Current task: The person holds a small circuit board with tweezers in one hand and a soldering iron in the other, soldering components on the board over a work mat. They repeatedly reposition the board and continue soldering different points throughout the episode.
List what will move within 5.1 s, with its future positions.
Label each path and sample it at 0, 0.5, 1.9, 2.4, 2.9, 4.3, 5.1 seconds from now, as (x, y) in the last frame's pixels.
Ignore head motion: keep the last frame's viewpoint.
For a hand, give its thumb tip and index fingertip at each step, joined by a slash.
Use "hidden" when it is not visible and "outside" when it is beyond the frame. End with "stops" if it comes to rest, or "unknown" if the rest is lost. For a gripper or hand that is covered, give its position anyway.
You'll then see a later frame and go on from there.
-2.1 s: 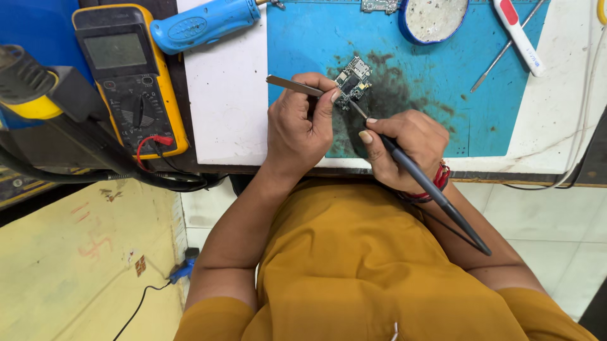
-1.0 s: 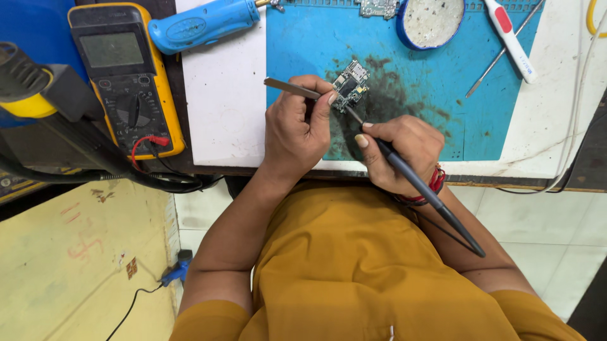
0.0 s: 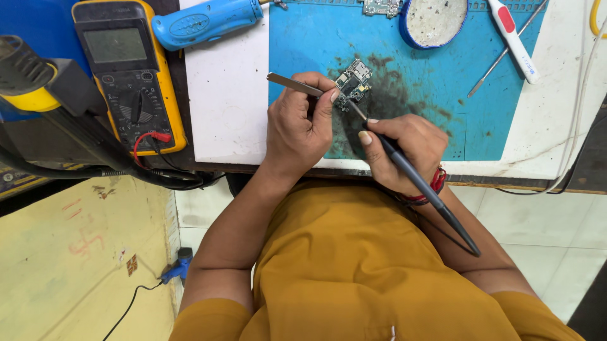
dark grey soldering iron: (406, 167) (382, 154) (410, 167) stops
right hand: (363, 131)/(375, 125) (361, 117)/(364, 97) (374, 132)/(384, 133) (374, 129)/(385, 132) (373, 131)/(383, 132) (374, 127)/(382, 128) (373, 126)/(381, 127)

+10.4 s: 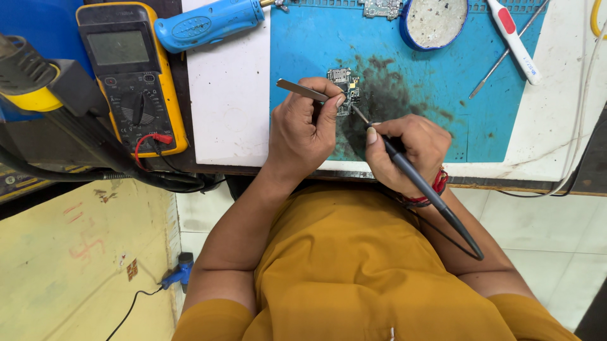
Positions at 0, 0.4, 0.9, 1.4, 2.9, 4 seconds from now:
metal tweezers: (308, 92) (308, 92) (308, 92) (292, 92) (296, 86) (297, 86)
dark grey soldering iron: (407, 168) (408, 168) (412, 169) (388, 132) (399, 170) (398, 172)
left hand: (340, 96)/(333, 94) (340, 95)/(333, 93) (340, 95)/(333, 93) (329, 89)/(322, 88) stops
right hand: (373, 131)/(381, 131) (374, 131)/(383, 132) (377, 130)/(386, 133) (367, 127)/(378, 87) (363, 138)/(366, 129) (363, 136)/(367, 128)

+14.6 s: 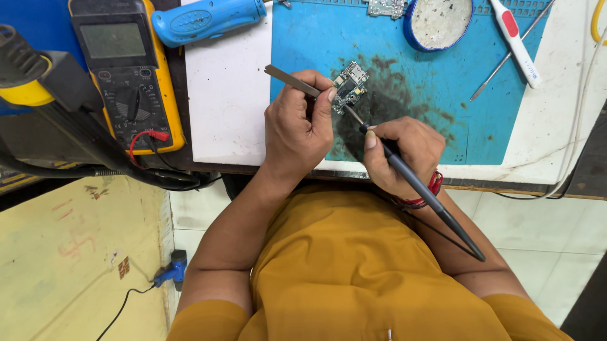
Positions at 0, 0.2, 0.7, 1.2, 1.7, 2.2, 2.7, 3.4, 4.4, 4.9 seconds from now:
small green circuit board: (348, 87) (347, 88) (348, 87) (348, 88) (347, 87) (348, 87) (347, 87) (336, 96) stops
dark grey soldering iron: (403, 169) (403, 170) (402, 170) (400, 170) (400, 167) (401, 168) (401, 168) (371, 142) (426, 149) (426, 152)
right hand: (372, 132)/(378, 134) (372, 133)/(378, 135) (370, 133)/(378, 135) (368, 134)/(377, 134) (368, 134)/(376, 134) (369, 132)/(377, 134) (370, 132)/(377, 131) (348, 116)/(370, 80) (381, 116)/(386, 118) (381, 119)/(387, 120)

